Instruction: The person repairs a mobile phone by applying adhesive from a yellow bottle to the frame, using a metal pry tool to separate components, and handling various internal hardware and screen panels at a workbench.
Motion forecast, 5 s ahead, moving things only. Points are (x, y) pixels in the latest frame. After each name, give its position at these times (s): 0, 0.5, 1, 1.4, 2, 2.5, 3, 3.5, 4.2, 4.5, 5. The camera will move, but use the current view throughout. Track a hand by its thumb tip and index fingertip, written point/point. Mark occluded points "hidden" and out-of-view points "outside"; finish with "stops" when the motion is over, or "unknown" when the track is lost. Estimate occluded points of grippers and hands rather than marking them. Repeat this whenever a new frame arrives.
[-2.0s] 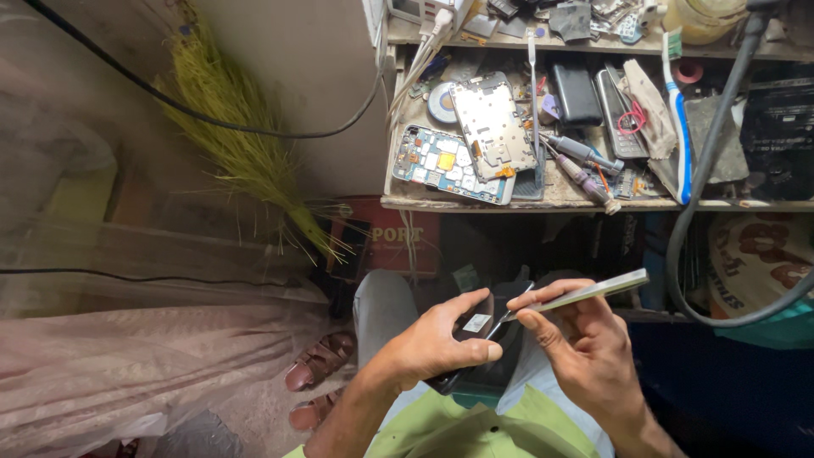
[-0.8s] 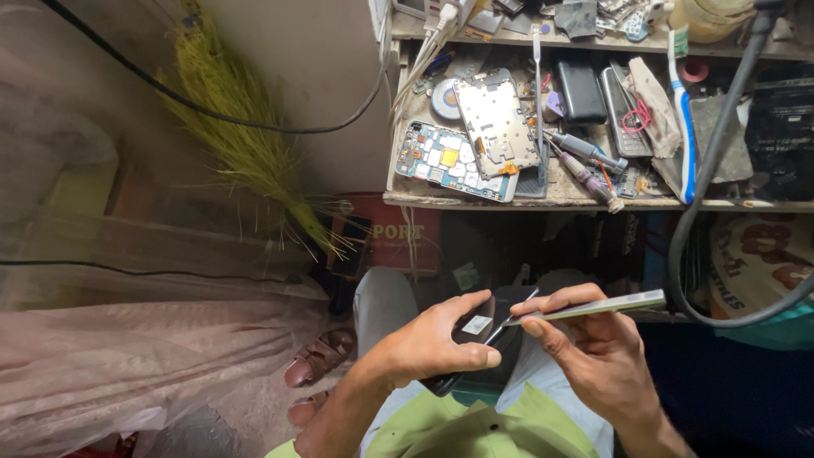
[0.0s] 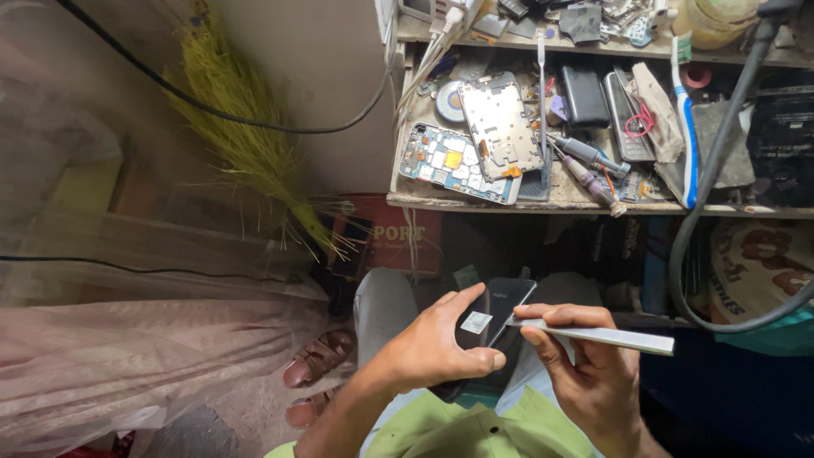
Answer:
black Realme smartphone: (486, 331) (488, 331) (490, 333) (492, 338) (492, 341) (493, 347) (496, 350) stops
metal utility knife: (593, 335) (601, 338) (608, 337) (614, 332) (617, 329) (622, 322) (623, 319) (624, 315) (626, 309) stops
left hand: (497, 362)/(476, 287) (506, 364)/(469, 277) (517, 366)/(463, 273) (521, 371)/(462, 277) (525, 374)/(459, 280) (525, 383)/(461, 284) (528, 385)/(464, 284) stops
right hand: (531, 334)/(549, 315) (538, 333)/(560, 312) (545, 330)/(569, 312) (548, 325)/(574, 310) (553, 319)/(578, 304) (558, 313)/(585, 300) (558, 309)/(585, 296) (561, 305)/(587, 293) (563, 303)/(589, 290) stops

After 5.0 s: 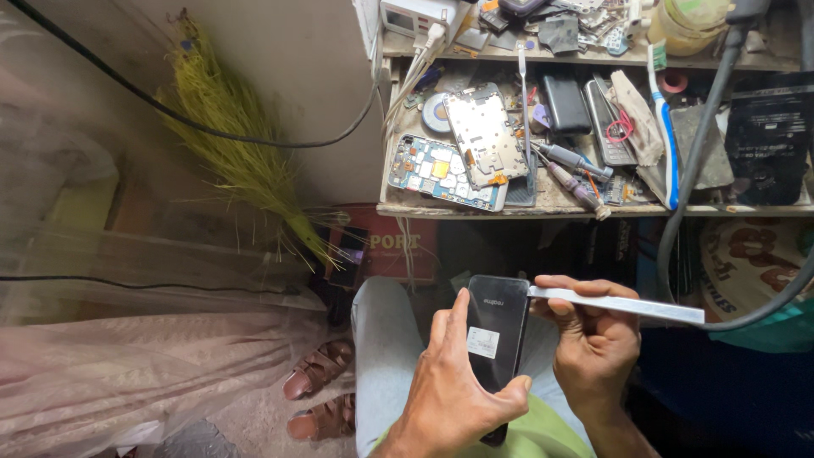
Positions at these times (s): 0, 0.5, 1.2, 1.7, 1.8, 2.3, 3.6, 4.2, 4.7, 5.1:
black Realme smartphone: (492, 352) (492, 353) (493, 360) (487, 357) (481, 351) (409, 323) (459, 312) (455, 323) (458, 325) (465, 330)
metal utility knife: (617, 304) (617, 301) (626, 287) (614, 272) (604, 266) (485, 238) (536, 219) (523, 219) (523, 219) (533, 227)
left hand: (524, 387)/(456, 289) (523, 387)/(459, 289) (515, 394)/(476, 303) (509, 390)/(470, 298) (504, 383)/(460, 290) (442, 353)/(386, 280) (499, 341)/(427, 273) (495, 344)/(425, 281) (494, 350)/(435, 282) (499, 358)/(441, 281)
right hand: (557, 299)/(580, 286) (557, 299)/(579, 284) (561, 305)/(581, 277) (557, 312)/(586, 271) (572, 303)/(601, 265) outside unknown

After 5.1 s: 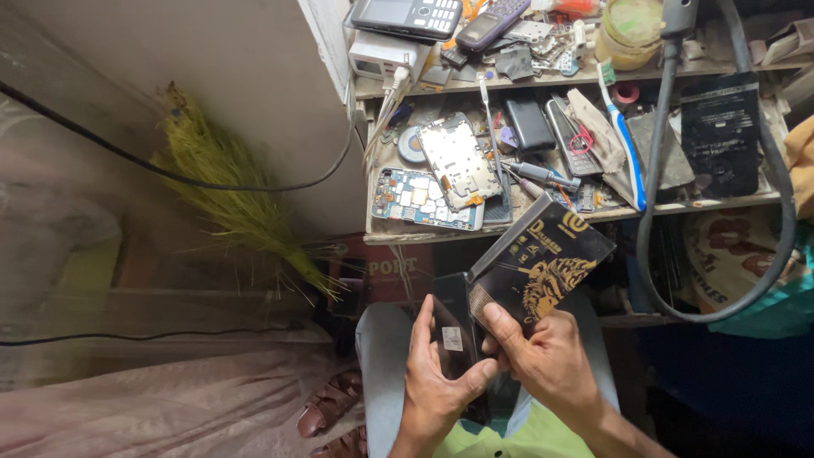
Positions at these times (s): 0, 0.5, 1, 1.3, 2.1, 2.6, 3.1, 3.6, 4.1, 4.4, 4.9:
black Realme smartphone: (458, 341) (465, 359) (486, 392) (494, 404) (490, 406) (510, 412) (500, 415) (508, 422) (490, 420) (497, 403) (481, 384)
metal utility knife: (510, 237) (532, 252) (549, 295) (560, 309) (563, 313) (628, 312) (630, 334) (587, 320) (735, 186) (699, 106) (669, 126)
black and gold printed card: (541, 267) (539, 282) (552, 321) (565, 352) (565, 373) (593, 349) (581, 368) (598, 375) (577, 377) (592, 372) (559, 338)
left hand: (491, 364)/(432, 297) (471, 347)/(452, 301) (486, 370)/(467, 331) (498, 386)/(479, 345) (485, 351)/(476, 319) (500, 353)/(504, 341) (495, 359)/(493, 341) (507, 370)/(503, 349) (497, 382)/(479, 337) (507, 403)/(482, 335) (520, 404)/(451, 318)
right hand: (490, 316)/(493, 348) (498, 327)/(503, 353) (518, 369)/(514, 369) (528, 403)/(522, 404) (526, 426)/(525, 433) (539, 383)/(537, 369) (595, 394)/(571, 345) (603, 348)/(569, 326) (727, 187)/(712, 168) (694, 124)/(699, 114) (683, 150)/(698, 132)

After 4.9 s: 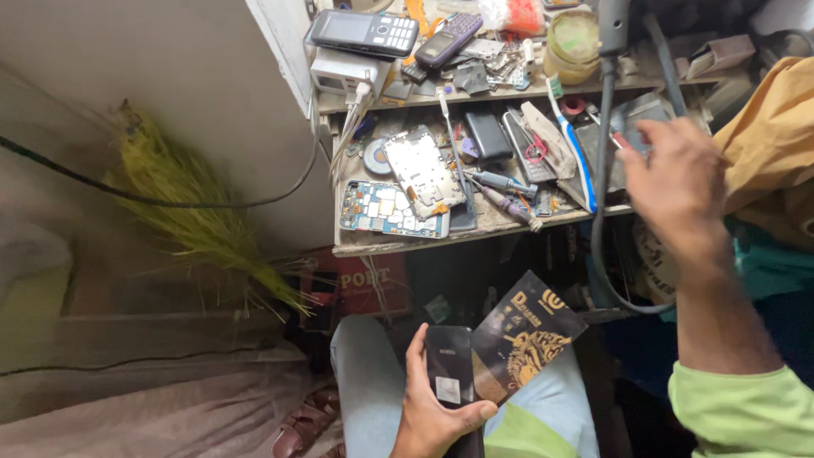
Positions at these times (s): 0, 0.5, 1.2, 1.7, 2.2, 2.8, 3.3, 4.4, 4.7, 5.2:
black Realme smartphone: (453, 389) (466, 352) (474, 340) (474, 346) (470, 346) (470, 338) (472, 341) (470, 353) (471, 358) (442, 348)
black and gold printed card: (524, 337) (545, 300) (559, 280) (540, 284) (530, 284) (507, 265) (506, 268) (507, 282) (508, 286) (550, 302)
left hand: (491, 405)/(421, 326) (499, 368)/(417, 287) (502, 366)/(431, 278) (486, 388)/(447, 284) (480, 389)/(449, 285) (492, 362)/(455, 281) (486, 367)/(460, 284) (485, 387)/(459, 313) (482, 389)/(461, 319) (413, 349)/(373, 298)
right hand: (622, 155)/(633, 138) (503, 327)/(499, 330) (512, 296)/(513, 293) (508, 303)/(507, 295) (497, 303)/(496, 299) (486, 290)/(485, 298) (493, 288)/(487, 292) (486, 312)/(488, 313) (486, 316)/(486, 313) (504, 330)/(501, 320)

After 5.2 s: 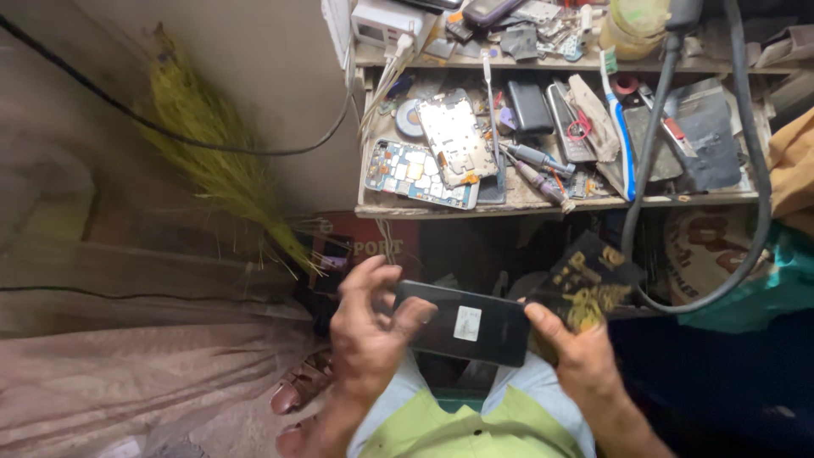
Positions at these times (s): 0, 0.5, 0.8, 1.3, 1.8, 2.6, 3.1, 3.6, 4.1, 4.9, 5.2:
black Realme smartphone: (460, 324) (447, 327) (464, 343) (457, 369) (464, 382) (468, 388) (471, 393) (484, 347) (474, 353) (545, 355) (529, 339)
black and gold printed card: (580, 293) (533, 309) (526, 304) (511, 320) (517, 317) (517, 303) (510, 292) (564, 293) (548, 315) (627, 316) (603, 306)
left hand: (433, 320)/(397, 264) (417, 262)/(419, 261) (438, 271)/(449, 278) (454, 293)/(464, 305) (467, 306)/(476, 320) (476, 312)/(473, 326) (481, 315)/(484, 328) (513, 375)/(453, 296) (494, 394)/(458, 302) (331, 252)/(325, 242) (318, 246)/(314, 233)
right hand: (526, 315)/(524, 305) (495, 334)/(491, 332) (492, 331)/(492, 332) (484, 342)/(477, 330) (491, 336)/(483, 324) (494, 323)/(489, 317) (495, 315)/(488, 311) (529, 314)/(530, 303) (518, 341)/(513, 323) (590, 324)/(582, 314) (571, 303)/(567, 294)

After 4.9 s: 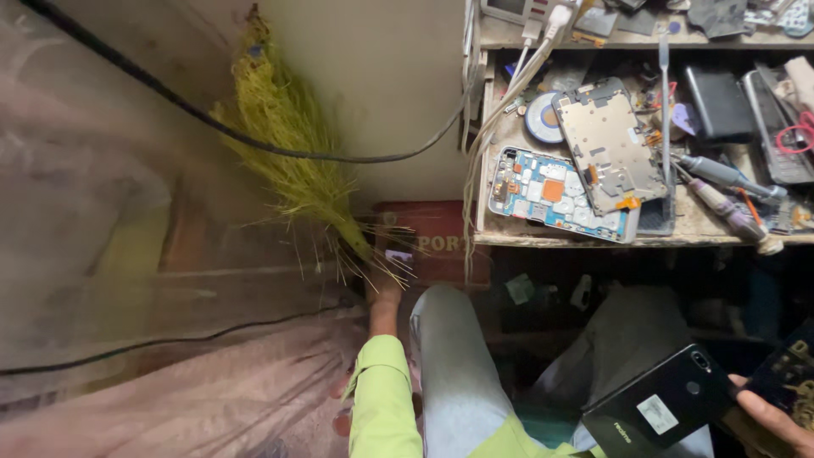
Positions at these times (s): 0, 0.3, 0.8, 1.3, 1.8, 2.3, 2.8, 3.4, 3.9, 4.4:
black Realme smartphone: (660, 407) (652, 393) hidden hidden hidden hidden (616, 384) outside outside outside
black and gold printed card: (789, 379) (771, 371) hidden hidden hidden hidden (746, 366) (722, 432) outside outside
left hand: (395, 255)/(387, 243) (382, 250)/(377, 234) (378, 261)/(379, 251) (385, 255)/(380, 250) (383, 252)/(379, 245) (381, 268)/(378, 248) (452, 349)/(443, 321) outside/(582, 397) outside/(612, 425) outside/(611, 437)
right hand: (733, 381)/(714, 363) (721, 361)/(707, 343) unknown

